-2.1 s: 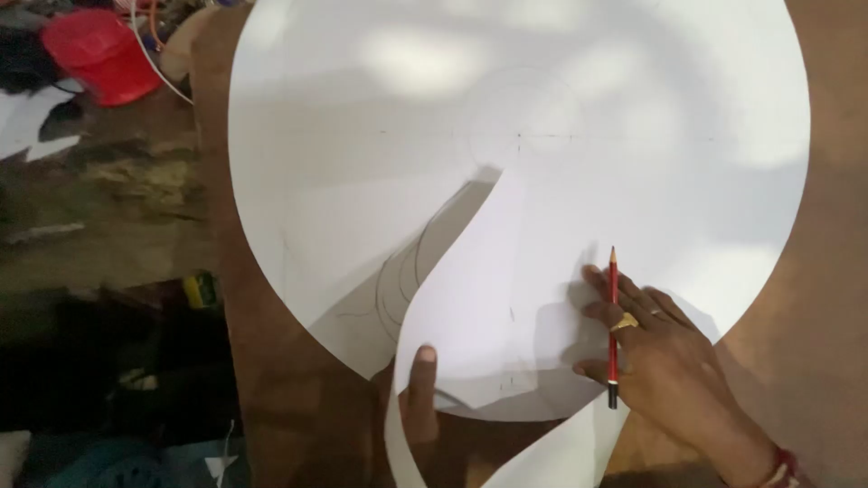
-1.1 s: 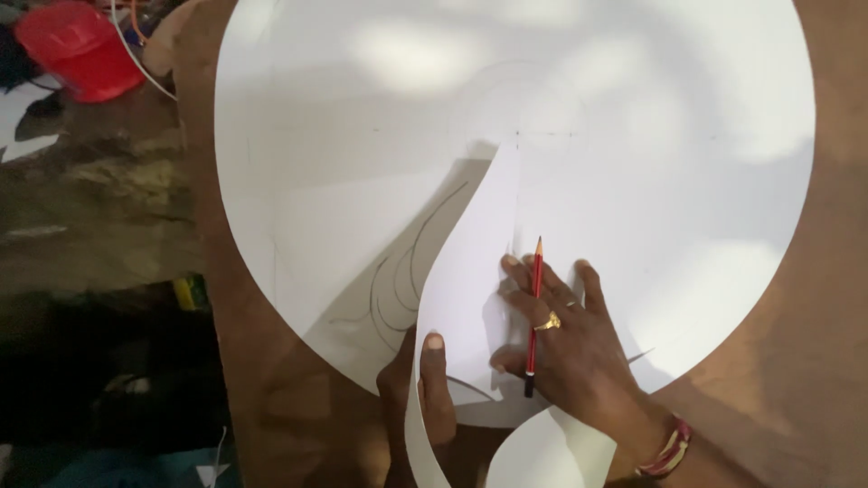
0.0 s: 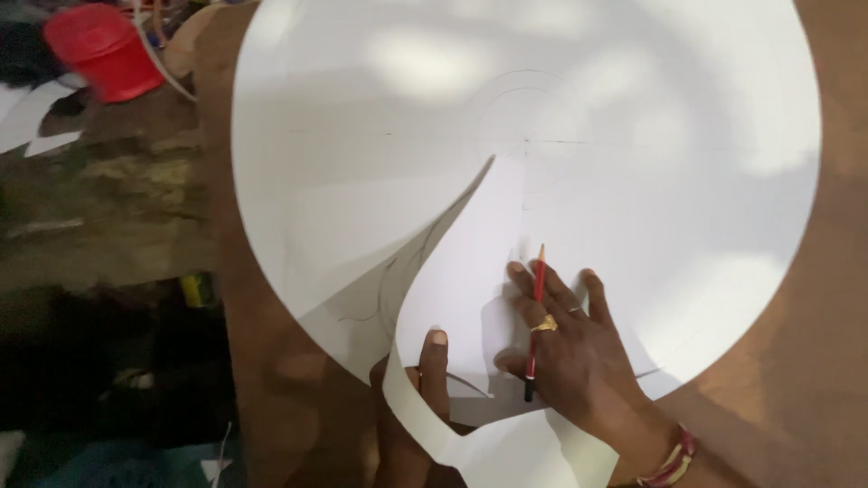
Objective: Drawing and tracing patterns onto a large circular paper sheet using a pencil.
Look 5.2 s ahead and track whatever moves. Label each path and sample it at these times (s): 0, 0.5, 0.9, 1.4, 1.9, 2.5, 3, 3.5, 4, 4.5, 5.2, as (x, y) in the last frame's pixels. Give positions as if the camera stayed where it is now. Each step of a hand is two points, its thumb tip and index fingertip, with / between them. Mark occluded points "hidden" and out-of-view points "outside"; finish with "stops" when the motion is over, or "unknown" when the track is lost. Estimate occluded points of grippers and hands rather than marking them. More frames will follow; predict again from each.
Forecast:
curved white paper template: (468, 291) (459, 296) (455, 303) (447, 294) (446, 302) (452, 297) (459, 293) (457, 294) (461, 295) stops
pointed white paper offcut: (532, 451) (489, 458) (549, 453) (456, 478) (329, 487) (406, 480) (411, 487) (409, 487) (386, 461) (385, 465) (404, 475)
left hand: (439, 344)/(435, 372) (248, 385)/(237, 355) (524, 465)/(502, 416) (423, 446)/(430, 437) (335, 351)/(329, 338) (372, 315)/(352, 305) (378, 310)/(359, 296) stops

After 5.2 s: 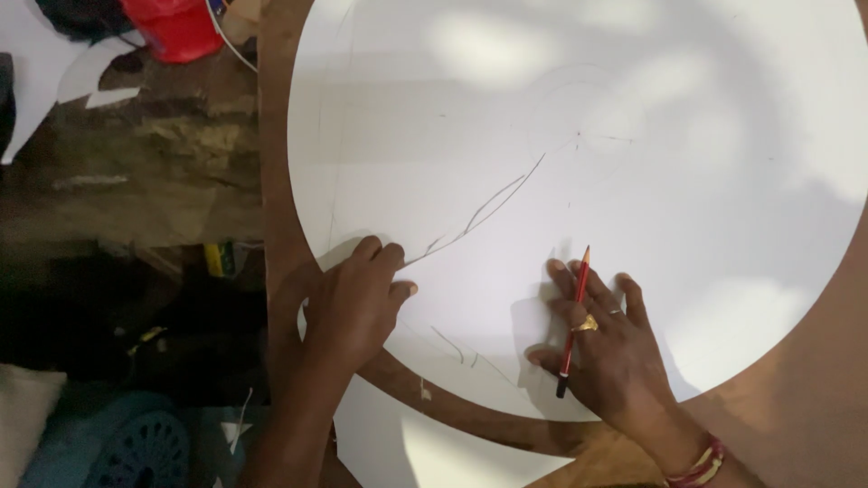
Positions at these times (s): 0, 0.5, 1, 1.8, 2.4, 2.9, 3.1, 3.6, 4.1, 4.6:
red pencil: (574, 321) (576, 322) (577, 320) (578, 321) (581, 319) (574, 319) (585, 334) (645, 408) (639, 398) (643, 379)
curved white paper template: (499, 278) (496, 278) (494, 275) (497, 276) (500, 276) (494, 278) (493, 276) (492, 276) (488, 262) (495, 243)
pointed white paper offcut: (420, 447) (425, 460) (424, 453) (382, 412) (383, 414) (396, 416) (397, 416) (416, 459) (406, 458) (366, 461)
left hand: (410, 288)/(394, 273) (411, 289)/(395, 274) (410, 288)/(392, 271) (410, 289)/(396, 266) (412, 285)/(398, 269) (428, 299)/(448, 253) (427, 296)/(443, 251) (418, 300)/(430, 252) (406, 279)/(403, 232) (389, 300)/(392, 280)
right hand: (535, 353)/(559, 301) (542, 354)/(556, 304) (542, 353)/(556, 305) (544, 347)/(559, 299) (549, 345)/(561, 294) (542, 347)/(555, 301) (546, 359)/(560, 305) (600, 422)/(623, 378) (597, 407)/(616, 377) (593, 400)/(612, 376)

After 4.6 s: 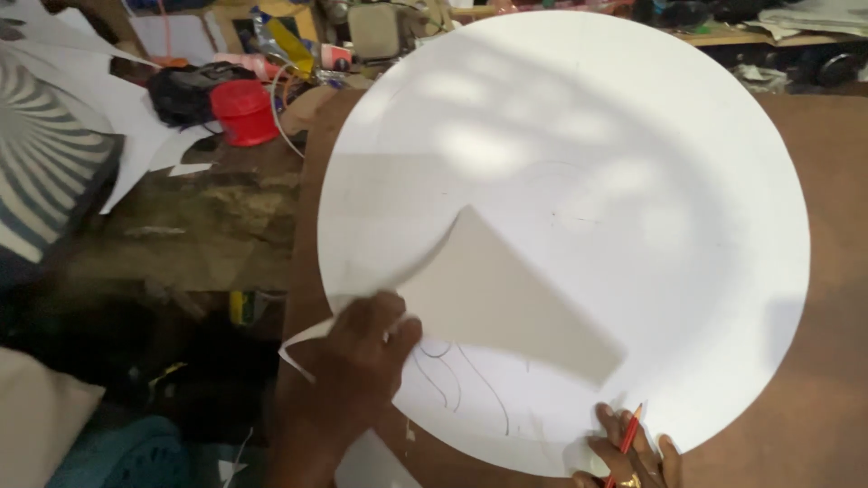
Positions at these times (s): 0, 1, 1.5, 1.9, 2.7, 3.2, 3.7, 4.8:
red pencil: (625, 446) (599, 410) (565, 379) stops
curved white paper template: (488, 296) (492, 313) (494, 307) stops
pointed white paper offcut: (369, 464) (335, 442) (335, 441) (336, 433) (341, 441) (340, 446) (337, 454) (335, 442)
left hand: (403, 333)/(407, 316) (430, 307)/(443, 307) (435, 302)/(441, 304) (433, 300)/(444, 300) (444, 337)/(453, 292) (447, 330)/(457, 289) stops
right hand: (578, 462)/(598, 442) (564, 422)/(573, 382) (530, 408)/(542, 359) (528, 409)/(539, 358) (534, 407)/(544, 358) (532, 410)/(544, 361) stops

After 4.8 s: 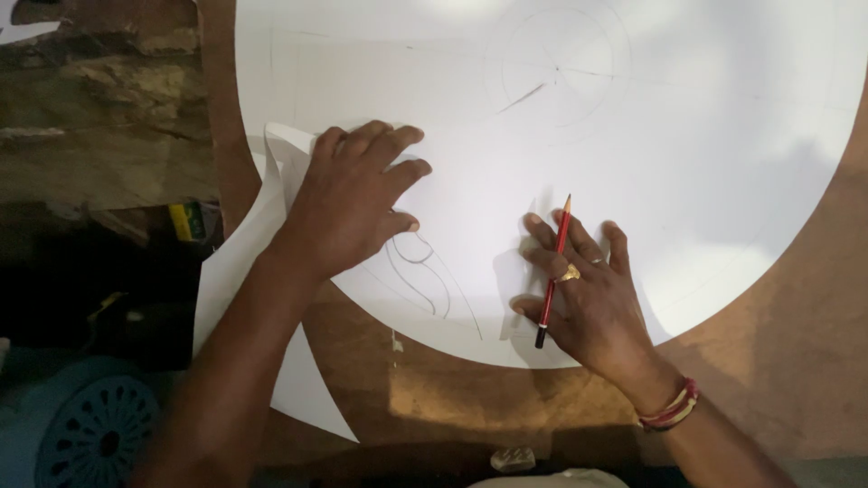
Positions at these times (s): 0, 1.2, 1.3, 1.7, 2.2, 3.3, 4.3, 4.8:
red pencil: (555, 271) (560, 268) (556, 269) (443, 180) (471, 168) (467, 186) (771, 351) hidden
large circular white paper sheet: (559, 88) (559, 88) (559, 88) (559, 88) (559, 88) (559, 88) (597, 159) (588, 170)
curved white paper template: (472, 190) (468, 185) (466, 185) (512, 113) (556, 189) (578, 198) (393, 324) (406, 346)
pointed white paper offcut: (296, 373) (109, 370) (83, 377) (91, 392) (37, 410) (236, 406) (240, 361) (240, 361)
left hand: (411, 226)/(421, 172) (366, 163)/(358, 137) (366, 163)/(356, 140) (368, 146)/(359, 144) (388, 188)/(382, 184) (430, 377)/(428, 371) (315, 342)/(309, 327) (330, 370)/(316, 356)
right hand: (516, 309)/(528, 256) (522, 296)/(533, 242) (526, 294)/(535, 243) (413, 202)/(406, 148) (450, 177)/(448, 161) (452, 205)/(441, 193) (632, 389)/(641, 371) unknown

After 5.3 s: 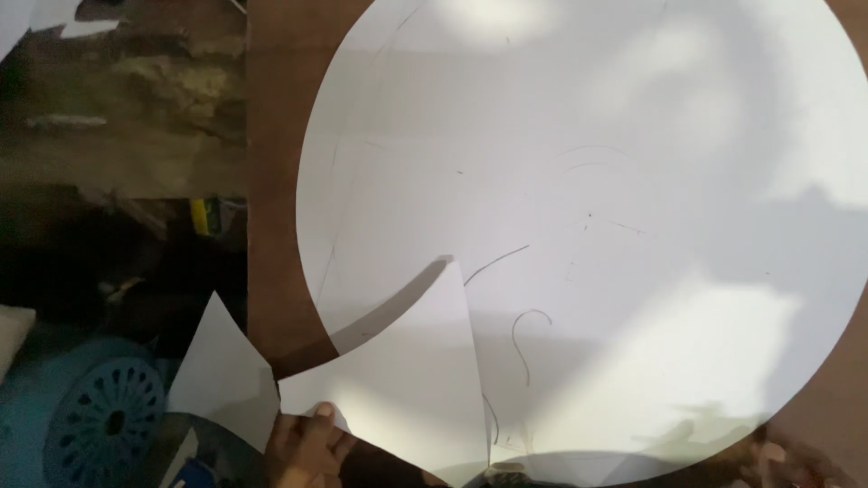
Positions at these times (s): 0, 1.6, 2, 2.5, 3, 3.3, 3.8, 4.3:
red pencil: hidden (858, 445) (767, 312) (641, 315) (631, 309) (626, 311) (609, 308) (605, 311)
large circular white paper sheet: (590, 214) (574, 193) (583, 134) stops
curved white paper template: (407, 373) hidden (456, 378) (447, 304) (484, 284) (476, 223) (498, 236) (498, 232)
right hand: (800, 480)/(792, 458) (859, 419)/(821, 407) (709, 308)/(735, 276) (591, 318)/(624, 284) (576, 322)/(609, 284) (572, 325)/(604, 288) (547, 339)/(584, 287) (538, 353)/(578, 287)

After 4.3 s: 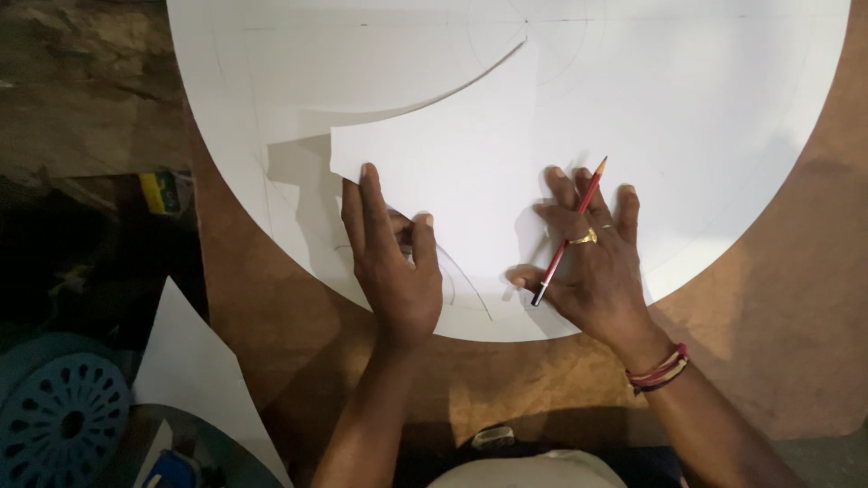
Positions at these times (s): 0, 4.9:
curved white paper template: (458, 160) (418, 159)
left hand: (423, 217)/(369, 166) (503, 259)/(440, 178)

